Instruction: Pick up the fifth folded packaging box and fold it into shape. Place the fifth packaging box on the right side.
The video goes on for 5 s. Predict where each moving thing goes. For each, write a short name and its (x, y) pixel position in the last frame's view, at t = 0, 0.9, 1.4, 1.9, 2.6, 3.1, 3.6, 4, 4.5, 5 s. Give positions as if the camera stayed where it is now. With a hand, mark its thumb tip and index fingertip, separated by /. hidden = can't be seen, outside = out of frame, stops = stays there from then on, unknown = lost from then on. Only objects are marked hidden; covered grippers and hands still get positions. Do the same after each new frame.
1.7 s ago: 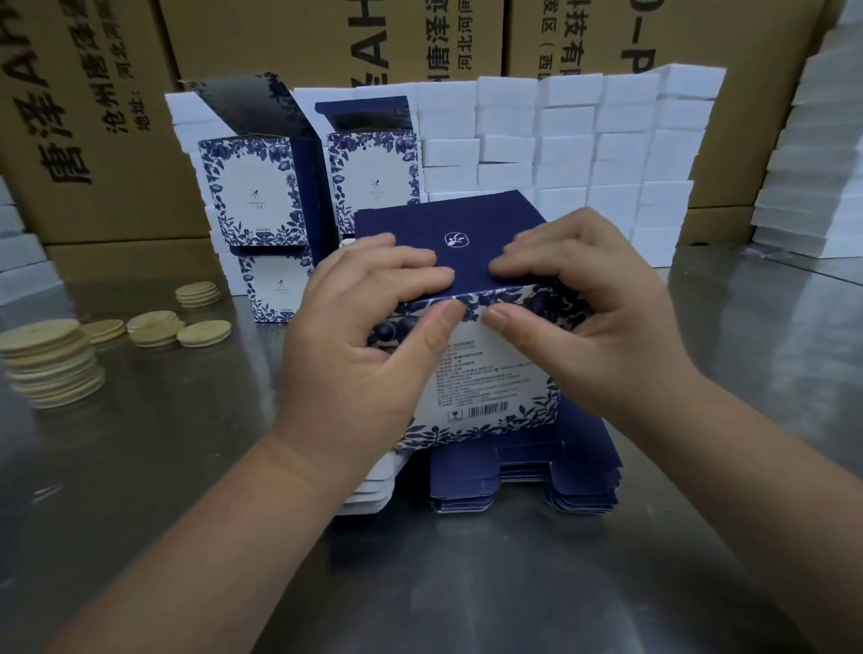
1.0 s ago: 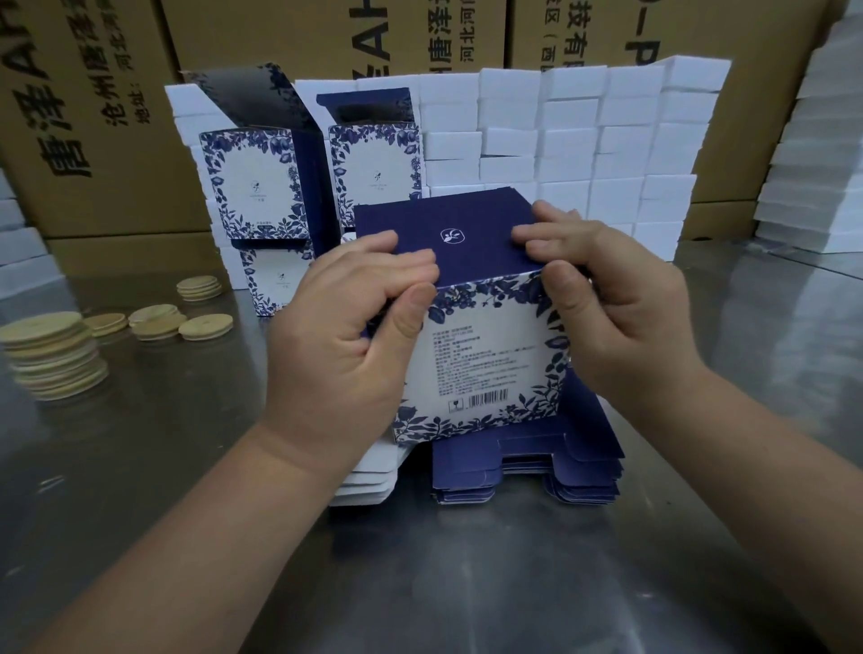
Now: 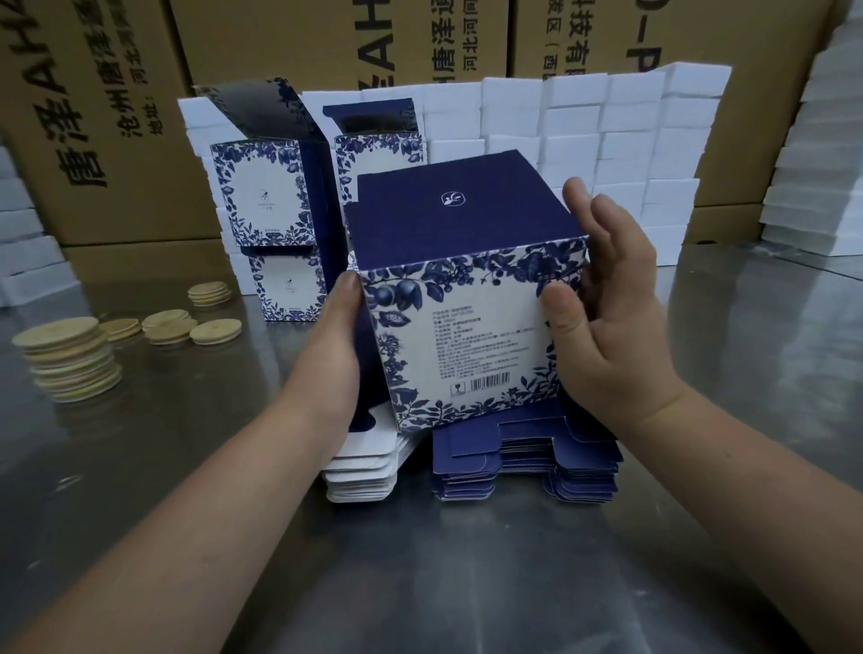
navy floral packaging box: (465, 290) (429, 285) (476, 267) (518, 242) (473, 229) (484, 224) (477, 204) (508, 114) (461, 223) (464, 236)
navy floral packaging box: (485, 426) (485, 426) (485, 426) (485, 426) (485, 426) (485, 426) (425, 339) (442, 332) (409, 333) (406, 334)
left hand: (359, 271)/(400, 288) (364, 274)/(311, 236) (413, 323)/(414, 283) (446, 367)/(434, 279) (295, 299)/(306, 290) (317, 340)/(338, 338) (320, 339)/(344, 326) (316, 347)/(336, 327) (321, 351)/(339, 331) (324, 349)/(341, 329)
right hand: (546, 270)/(574, 197) (543, 280)/(561, 247) (494, 320)/(508, 274) (463, 331)/(555, 237) (487, 300)/(606, 215) (482, 298)/(582, 213) (480, 269)/(595, 185) (488, 140)/(604, 127) (444, 244)/(533, 218) (451, 285)/(452, 280)

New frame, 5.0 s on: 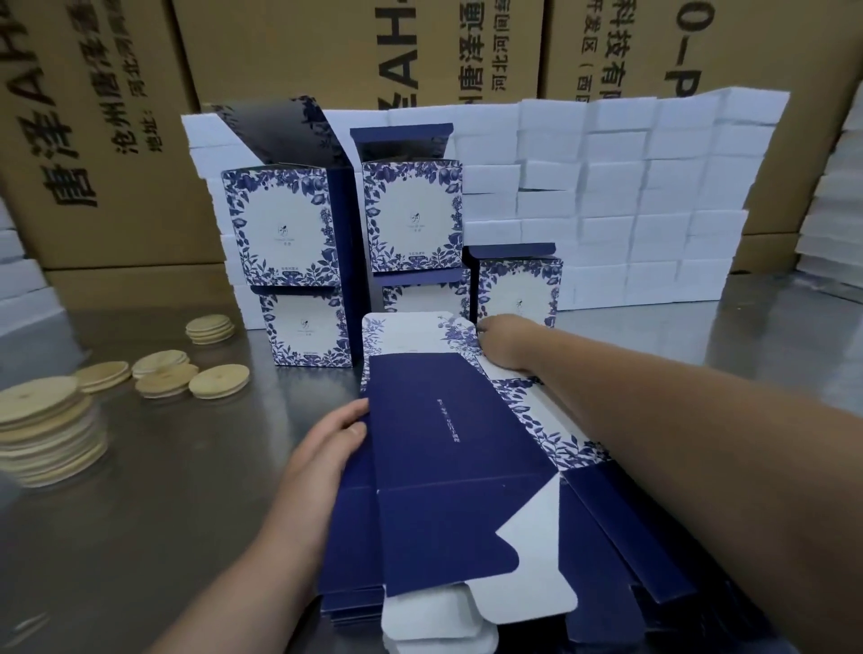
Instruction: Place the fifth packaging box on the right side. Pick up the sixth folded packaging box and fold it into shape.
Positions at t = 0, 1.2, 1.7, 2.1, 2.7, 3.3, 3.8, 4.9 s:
navy floral packaging box: (492, 438) (545, 448) (553, 436) (567, 450) (583, 439) (645, 448) (589, 461) (586, 436)
left hand: (359, 423)/(381, 400) (328, 416)/(357, 408) (349, 414)/(370, 403) (342, 396)/(362, 399) (337, 381)/(381, 387) (441, 467)/(459, 404) (475, 509)/(432, 346) (436, 479)/(460, 387)
right hand: (492, 330)/(489, 321) (704, 404)/(684, 412) (716, 410)/(692, 378) (757, 427)/(703, 370) (775, 426)/(699, 358) (850, 449)/(789, 308) (673, 403)/(670, 328) (681, 484)/(594, 401)

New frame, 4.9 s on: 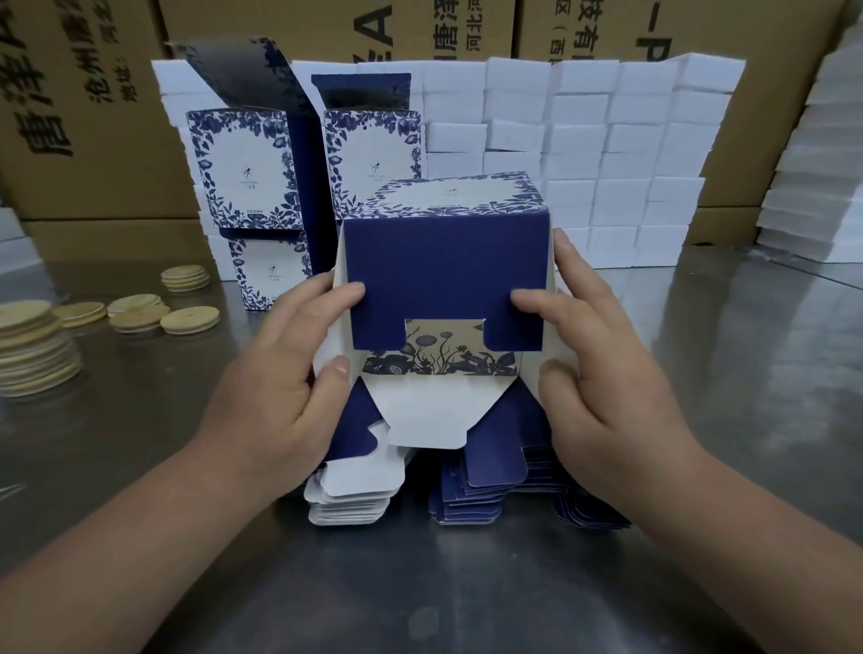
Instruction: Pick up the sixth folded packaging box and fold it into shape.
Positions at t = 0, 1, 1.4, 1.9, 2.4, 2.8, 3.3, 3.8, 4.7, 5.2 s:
navy floral packaging box: (445, 297) (461, 296) (460, 292) (466, 294) (475, 287) (457, 288) (439, 280) (429, 278) (483, 290) (494, 275)
left hand: (347, 357)/(372, 283) (420, 441)/(386, 251) (406, 420)/(357, 232) (373, 384)/(390, 290) (408, 438)/(408, 266) (422, 432)/(382, 257) (421, 390)/(309, 225) (359, 334)/(397, 365) (440, 434)/(395, 264) (447, 428)/(368, 259)
right hand: (554, 368)/(489, 301) (462, 445)/(488, 270) (462, 424)/(491, 271) (458, 458)/(500, 256) unknown

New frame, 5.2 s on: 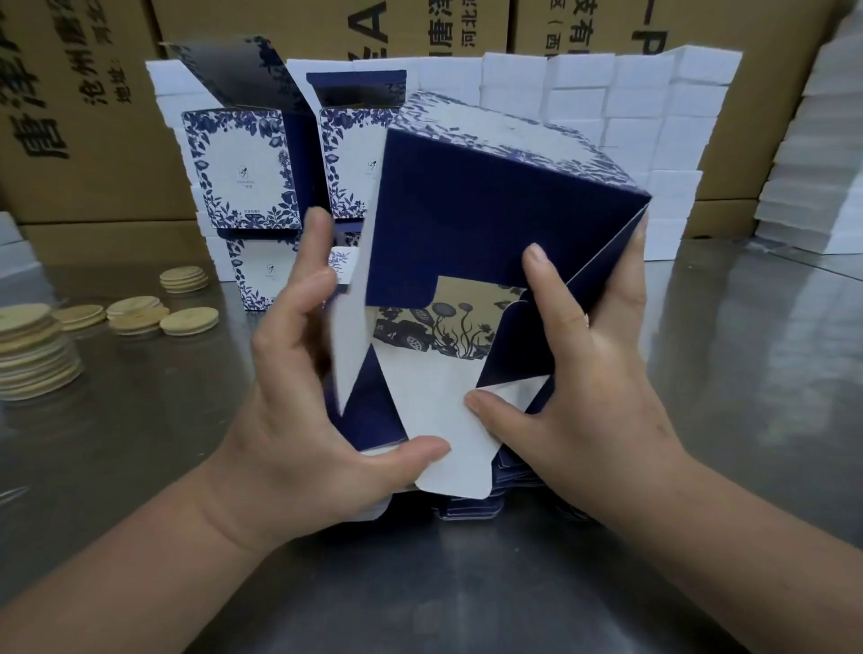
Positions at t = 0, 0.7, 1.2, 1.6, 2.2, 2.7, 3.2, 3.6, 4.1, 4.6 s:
navy floral packaging box: (492, 270) (500, 280) (471, 293) (459, 292) (473, 299) (469, 302) (469, 305) (474, 305) (469, 300) (474, 249)
left hand: (448, 423)/(366, 255) (415, 415)/(441, 343) (449, 457)/(462, 341) (417, 382)/(381, 334) (431, 358)/(427, 296) (418, 359)/(403, 300) (425, 355)/(417, 321) (423, 359)/(410, 333) (426, 366)/(401, 316) (396, 361)/(373, 275)
right hand: (463, 412)/(505, 253) (487, 375)/(550, 238) (503, 352)/(578, 208) (510, 351)/(535, 242) (486, 350)/(507, 274) (480, 340)/(518, 288) (483, 340)/(524, 294) (483, 340)/(527, 294) (474, 345)/(516, 290) (594, 270)/(504, 269)

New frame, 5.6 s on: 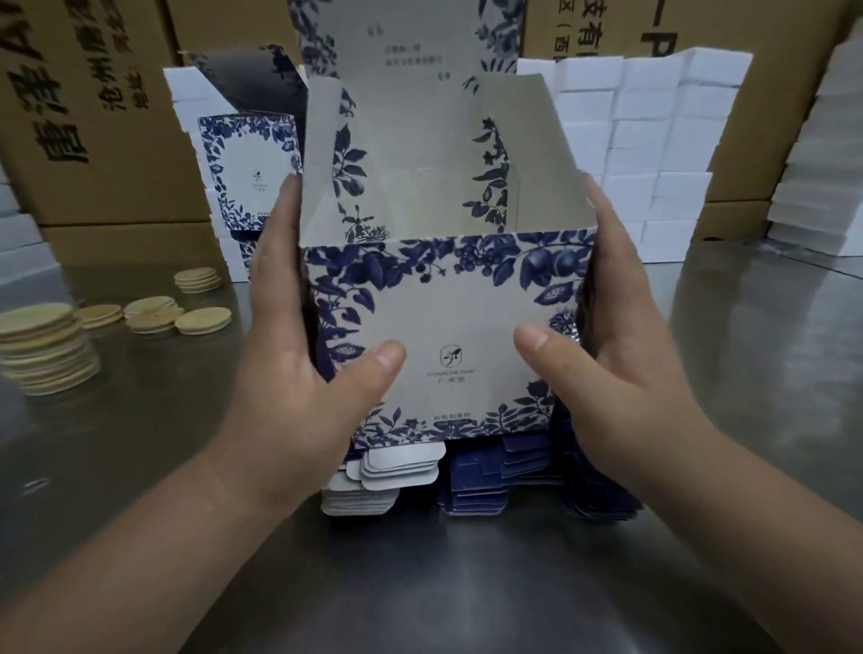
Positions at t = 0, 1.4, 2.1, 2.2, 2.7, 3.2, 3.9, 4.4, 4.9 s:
navy floral packaging box: (445, 276) (442, 319) (446, 318) (434, 315) (448, 310) (431, 306) (417, 323) (443, 311) (441, 316)
left hand: (400, 329)/(317, 164) (394, 321)/(304, 202) (369, 278)/(355, 229) (356, 278)/(341, 224) (389, 319)/(378, 201) (342, 284)/(363, 229) (268, 247)/(332, 223) (445, 340)/(422, 287) (436, 314)/(428, 267)
right hand: (513, 312)/(558, 164) (542, 199)/(505, 215) (567, 159)/(514, 179) (543, 187)/(533, 184) (545, 249)/(551, 234) (501, 297)/(500, 238) (510, 283)/(475, 233) (414, 339)/(438, 264) (504, 270)/(498, 242)

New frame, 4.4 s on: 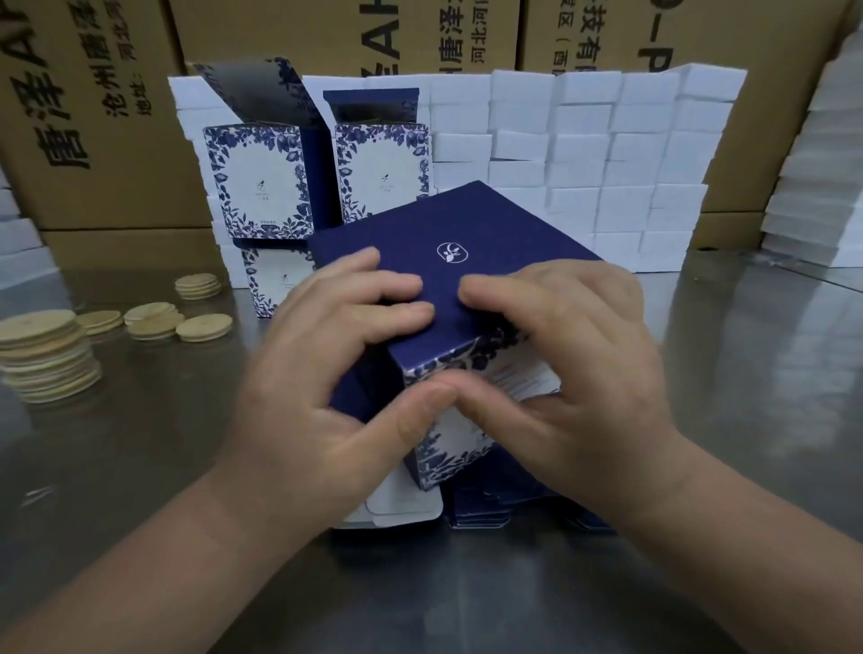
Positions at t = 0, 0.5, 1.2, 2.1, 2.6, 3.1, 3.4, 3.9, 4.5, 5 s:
navy floral packaging box: (452, 326) (450, 330) (454, 333) (455, 321) (466, 306) (416, 303) (412, 305) (457, 290) stops
left hand: (456, 355)/(432, 302) (445, 329)/(438, 284) (452, 317)/(447, 294) (319, 274)/(275, 230) (365, 327)/(382, 331) (413, 344)/(320, 235) (414, 342)/(362, 271) (401, 359)/(377, 283) (379, 354)/(369, 288) (380, 362)/(384, 302)
right hand: (423, 353)/(446, 279) (510, 285)/(505, 259) (553, 273)/(539, 240) (526, 313)/(542, 236) (554, 282)/(511, 296) (515, 313)/(533, 288) (523, 308)/(487, 285) (576, 282)/(555, 290) (465, 365)/(522, 238) (450, 380)/(534, 235)

